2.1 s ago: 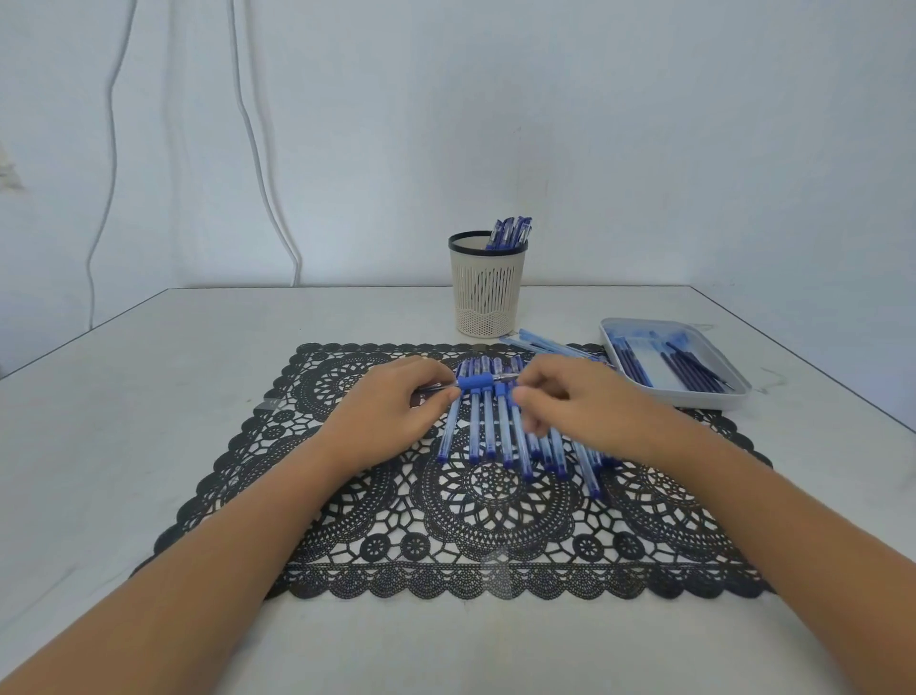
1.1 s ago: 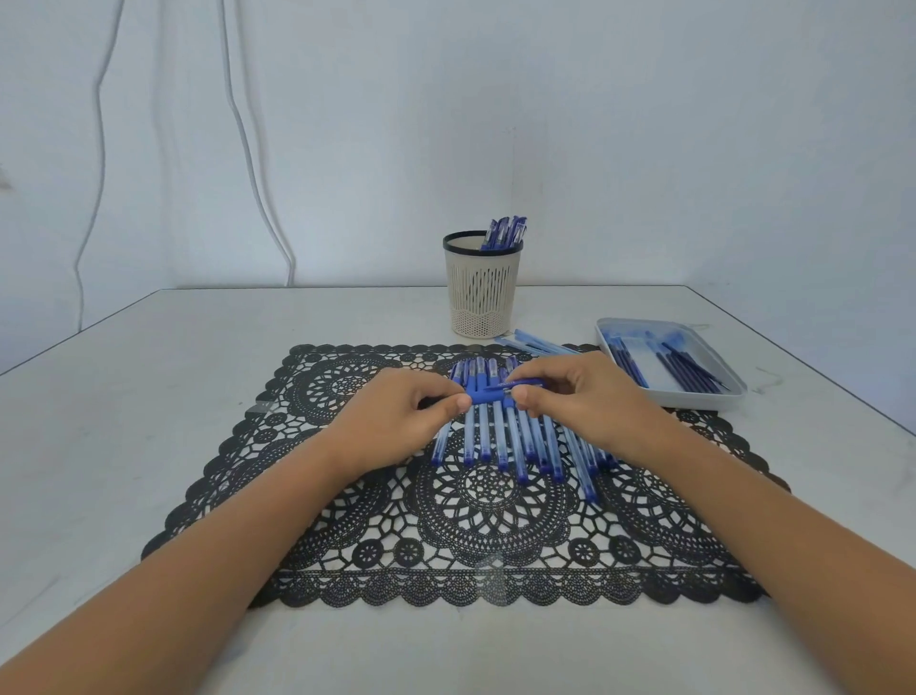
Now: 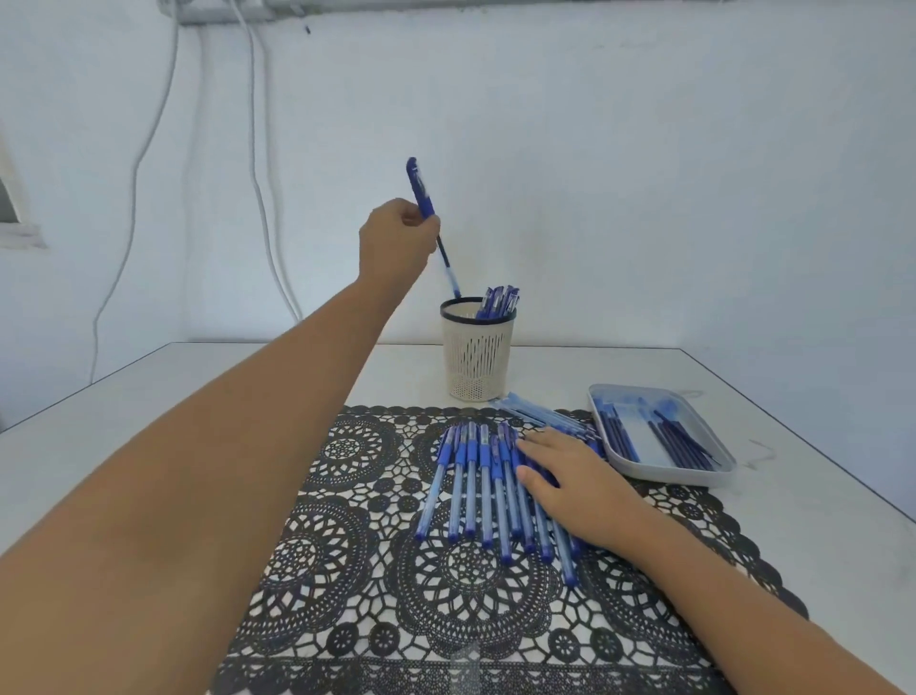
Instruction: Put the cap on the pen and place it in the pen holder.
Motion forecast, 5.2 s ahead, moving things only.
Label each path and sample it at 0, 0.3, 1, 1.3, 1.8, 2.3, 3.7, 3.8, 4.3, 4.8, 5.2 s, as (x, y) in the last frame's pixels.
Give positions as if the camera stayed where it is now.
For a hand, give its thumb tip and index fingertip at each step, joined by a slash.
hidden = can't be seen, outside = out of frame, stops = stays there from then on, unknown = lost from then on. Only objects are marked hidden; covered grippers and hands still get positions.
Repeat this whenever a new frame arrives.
blue ballpoint pen: (437, 234) (470, 291) hidden hidden hidden hidden hidden hidden hidden hidden hidden
clear and blue pen cap: (417, 178) (462, 244) hidden hidden hidden hidden hidden hidden hidden hidden hidden
blue ballpoint pen: (438, 479) (438, 479) (438, 479) (437, 481) (425, 450) (436, 479) (411, 470) (415, 470) (424, 477) stops
clear and blue pen cap: (451, 436) (451, 436) (451, 436) (452, 436) (480, 438) hidden (456, 557) stops
left hand: (435, 221)/(434, 220) (468, 279)/(468, 280) (450, 432)/(445, 435) (446, 465)/(429, 470) (440, 443)/(443, 435) (455, 480)/(455, 475) (430, 470)/(433, 460) (433, 473)/(438, 463) (439, 476)/(452, 468) stops
right hand: (515, 461)/(510, 424) (515, 459)/(510, 423) (516, 459)/(510, 426) (517, 461)/(510, 429) (485, 456)/(478, 411) (461, 479)/(459, 471) (465, 471)/(486, 501) (491, 430)/(511, 473) (470, 462)/(480, 488) (465, 471)/(473, 469) (473, 454)/(477, 479)

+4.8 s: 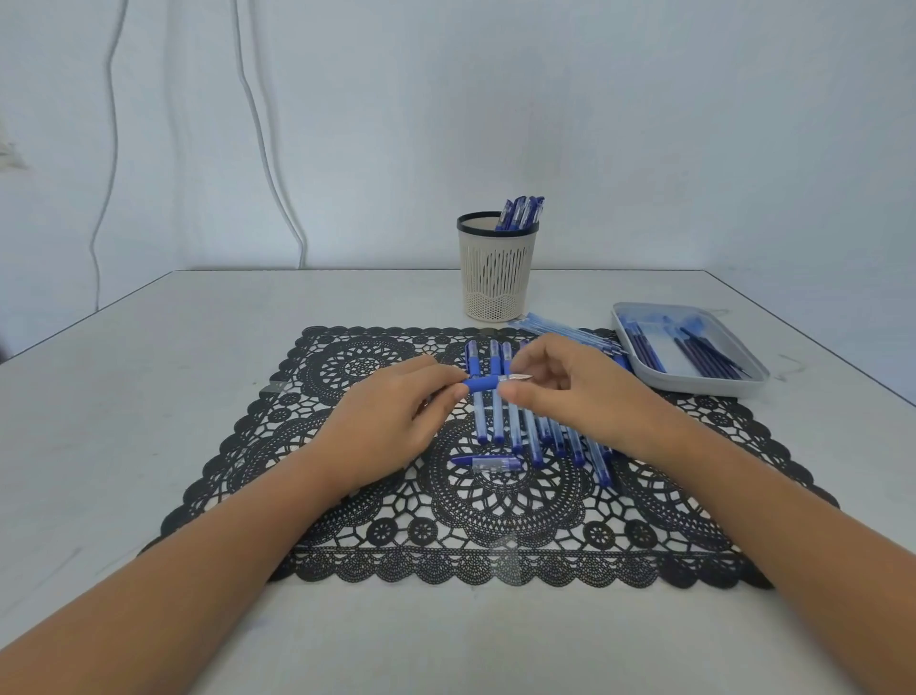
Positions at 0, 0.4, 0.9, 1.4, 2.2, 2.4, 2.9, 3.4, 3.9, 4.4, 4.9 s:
blue ballpoint pen: (451, 385) (450, 389) (439, 385) (430, 380) (450, 391) (426, 380) (428, 377) (428, 379) (430, 381) (430, 381) (422, 376)
silver pen tip cone: (517, 377) (513, 382) (522, 370) (487, 443) hidden hidden hidden hidden hidden hidden hidden
empty pale blue refill: hidden hidden (502, 372) (497, 364) (510, 384) (510, 361) (567, 333) hidden hidden hidden hidden
left hand: (470, 384)/(478, 374) (470, 388)/(478, 378) (460, 380)/(466, 372) (448, 375)/(455, 370) (473, 390)/(474, 381) (451, 373)/(455, 368) (445, 371)/(452, 366) (448, 373)/(454, 366) (449, 374)/(455, 365) (449, 373)/(455, 364) (440, 367)/(447, 363)
right hand: (495, 379)/(502, 378) (503, 361)/(506, 388) (516, 365)/(513, 356) (489, 438)/(467, 439) (505, 380)/(492, 374) (556, 345)/(548, 349) (609, 323)/(603, 322) (666, 320)/(658, 331) (670, 362)/(685, 361) (667, 359)/(686, 357) (592, 328)/(580, 328)

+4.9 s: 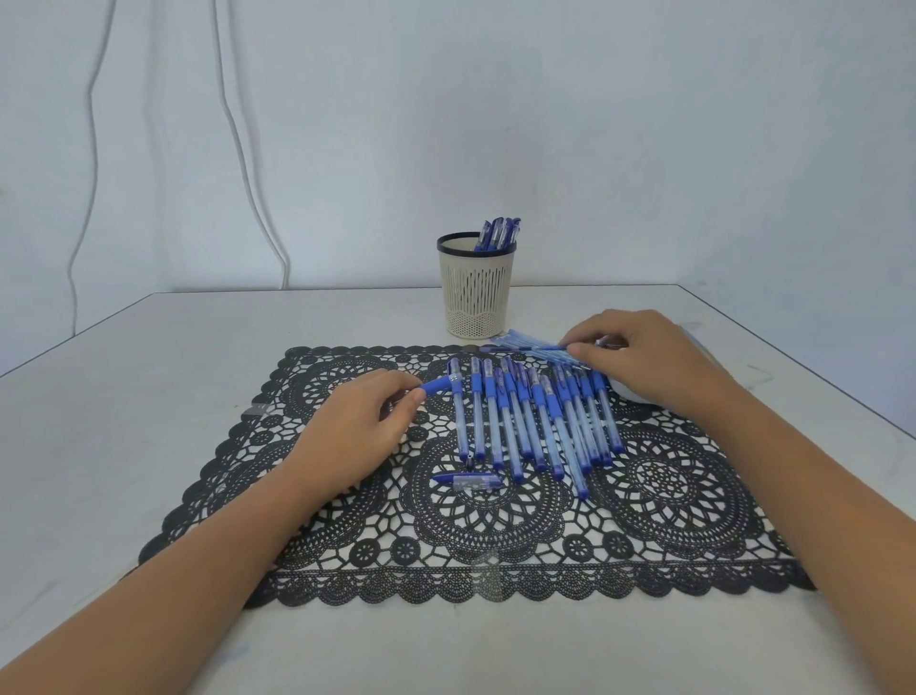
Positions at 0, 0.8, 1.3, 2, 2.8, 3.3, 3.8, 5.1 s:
blue ballpoint pen: (404, 396) (401, 391) (409, 399) (428, 406) (410, 394) (416, 398) (427, 403) (433, 408)
silver pen tip cone: hidden hidden hidden hidden (467, 456) (499, 375) (495, 389) (494, 399)
dark blue ink refill: (532, 348) (511, 362) (501, 379) (490, 393) hidden hidden hidden hidden
left hand: (421, 387)/(429, 382) (420, 383)/(428, 386) (434, 396)/(437, 389) (450, 401)/(456, 395) (427, 390)/(434, 386) (434, 394)/(441, 390) (449, 401)/(454, 394) (452, 406)/(459, 395)
right hand: (567, 345)/(555, 345) (547, 356)/(537, 356) (539, 366)/(528, 367) (498, 388)/(473, 369) (462, 452)/(445, 451) (500, 371)/(489, 367) (487, 391)/(482, 389) (488, 388)/(498, 409)

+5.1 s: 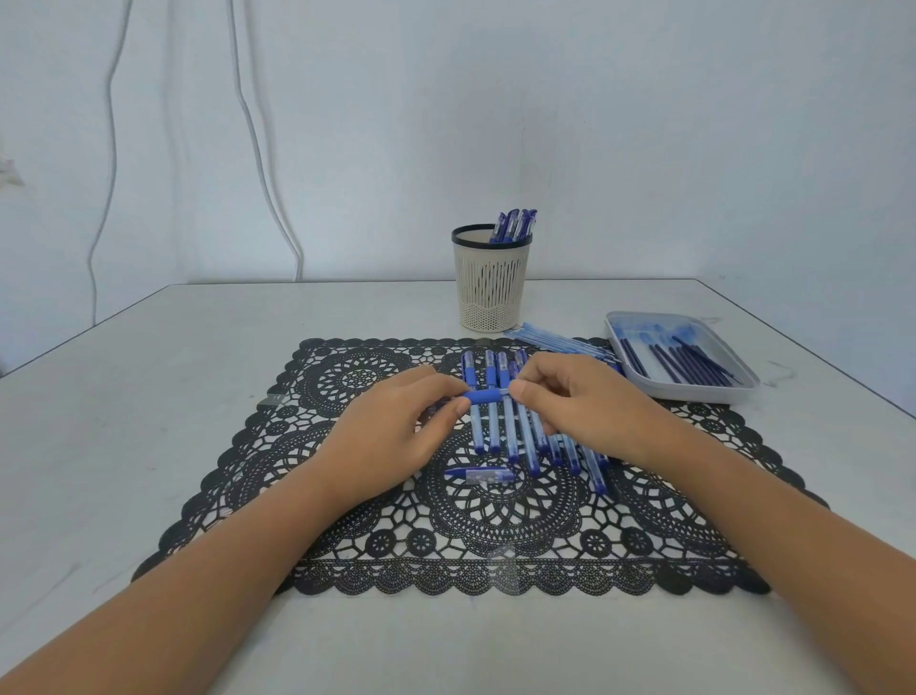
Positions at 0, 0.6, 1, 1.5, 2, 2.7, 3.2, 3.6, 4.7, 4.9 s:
blue ballpoint pen: (449, 400) (433, 391) (431, 389) (448, 398) (453, 395) (439, 213) (482, 224) hidden hidden hidden
clear and blue pen cap: (479, 473) (479, 473) (547, 381) (525, 383) (520, 373) (437, 148) (477, 174) hidden hidden hidden
silver pen tip cone: (511, 391) (501, 377) (497, 374) hidden hidden hidden hidden hidden hidden hidden
blue ballpoint pen: (474, 407) (474, 407) (474, 407) (474, 407) (474, 407) (474, 407) (474, 407) (474, 407) (416, 402) (416, 403)
clear and blue pen cap: (468, 360) (468, 360) (468, 360) (468, 360) (468, 360) (468, 360) (468, 360) (468, 360) (438, 348) (441, 350)
bunch of blue pens: (542, 433) (542, 433) (542, 433) (542, 433) (542, 433) (542, 433) (542, 433) (542, 433) (542, 433) (558, 411)
left hand: (469, 398)/(475, 387) (456, 389)/(459, 378) (456, 387)/(458, 376) (470, 396)/(472, 385) (471, 390)/(485, 393) (442, 171)/(444, 176) (477, 192)/(478, 196) (474, 245)/(471, 250) (428, 364)/(427, 377) (432, 366)/(429, 381)
right hand: (505, 380)/(515, 401) (478, 488)/(470, 455) (537, 377)/(543, 393) (507, 381)/(500, 390) (509, 375)/(495, 370) (536, 385)/(535, 356) (540, 383)/(535, 353) (540, 383)/(535, 355) (582, 374)/(591, 382) (581, 374)/(591, 382)

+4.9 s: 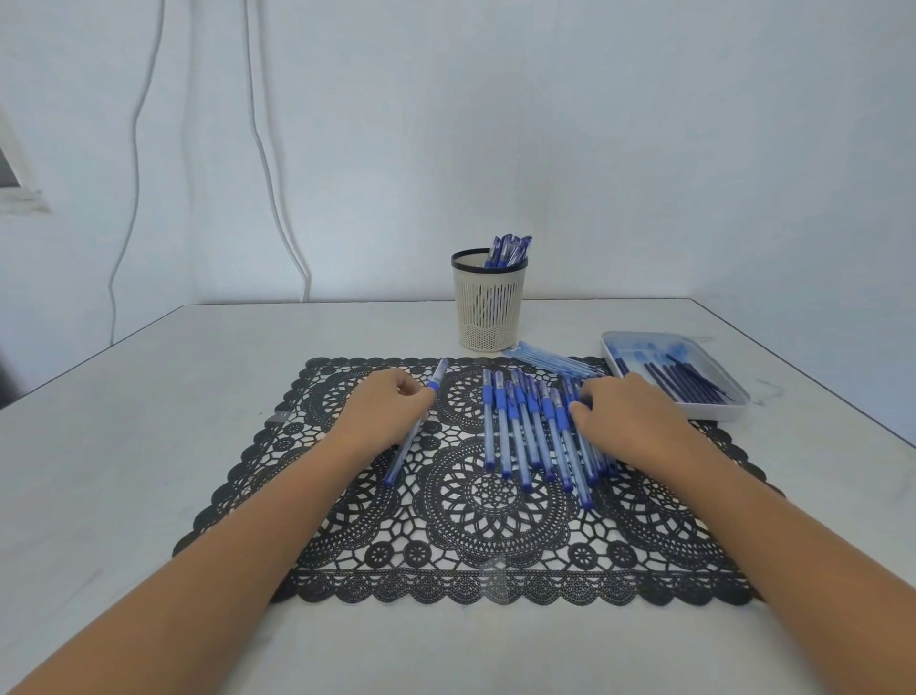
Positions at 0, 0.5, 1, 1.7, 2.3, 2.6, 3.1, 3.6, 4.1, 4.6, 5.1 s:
blue ballpoint pen: (415, 421) (420, 420) (429, 397) (460, 415) (439, 414) (417, 403) (417, 405) (447, 413) stops
clear and blue pen cap: (439, 370) (448, 370) (465, 367) (520, 405) (506, 402) (513, 417) (471, 505) stops
silver pen tip cone: hidden hidden hidden hidden hidden (464, 386) (470, 383) (502, 402) (504, 406) (504, 404) (506, 412)
bunch of blue pens: (545, 430) (532, 430) (499, 429) (496, 438) stops
pile of pale blue refills: (552, 361) (544, 361) (525, 359) stops
left hand: (431, 386)/(428, 399) (438, 383)/(434, 394) (445, 384)/(445, 388) (496, 417)/(497, 404) (494, 404)/(501, 390) (456, 393)/(453, 384) (447, 400)/(450, 383) (480, 410)/(482, 400) (486, 406)/(487, 418) (477, 409)/(485, 404) (482, 415)/(487, 407)
right hand: (572, 393)/(583, 401) (557, 405)/(552, 387) (531, 389)/(523, 384) (499, 411)/(493, 409) (501, 409)/(500, 406) (505, 419)/(507, 423) (471, 525)/(459, 489) (499, 378)/(512, 418) (497, 393)/(513, 418) (499, 400)/(503, 408) (498, 395)/(501, 406)

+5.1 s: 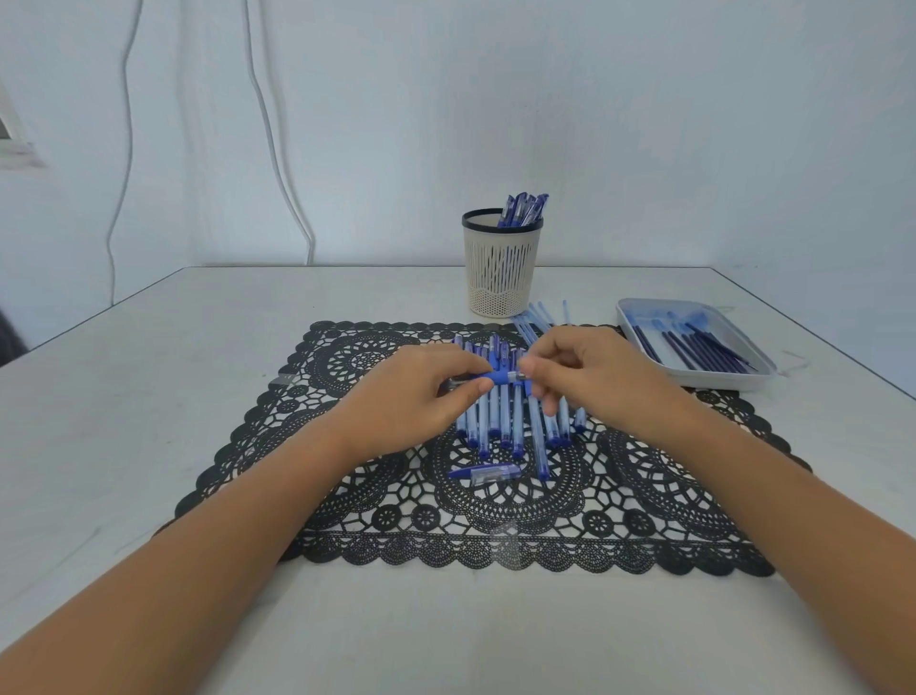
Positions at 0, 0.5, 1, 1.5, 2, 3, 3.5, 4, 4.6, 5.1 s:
blue ballpoint pen: (458, 380) (458, 378) (436, 370) (434, 372) (451, 376) (428, 368) (432, 369) (431, 370) (424, 364) (422, 360)
silver pen tip cone: (521, 375) (526, 372) (544, 348) (490, 452) hidden hidden hidden hidden hidden hidden
empty pale blue refill: hidden hidden (506, 358) (503, 362) (514, 372) (555, 331) hidden hidden hidden hidden
dark blue ink refill: hidden hidden hidden hidden hidden hidden hidden hidden (585, 295) (534, 337)
left hand: (496, 378)/(500, 371) (491, 378)/(498, 370) (469, 364)/(480, 360) (467, 367)/(473, 361) (480, 374)/(488, 367) (458, 363)/(463, 356) (459, 366)/(464, 358) (461, 366)/(464, 358) (453, 356)/(456, 347) (448, 353)/(454, 345)
right hand: (512, 358)/(516, 369) (513, 378)/(512, 367) (543, 346)/(541, 342) (490, 452)/(473, 448) (508, 372)/(497, 362) (581, 333)/(582, 334) (659, 351)/(681, 371) (666, 358)/(681, 368) (620, 304)/(610, 303) (588, 326)/(575, 331)

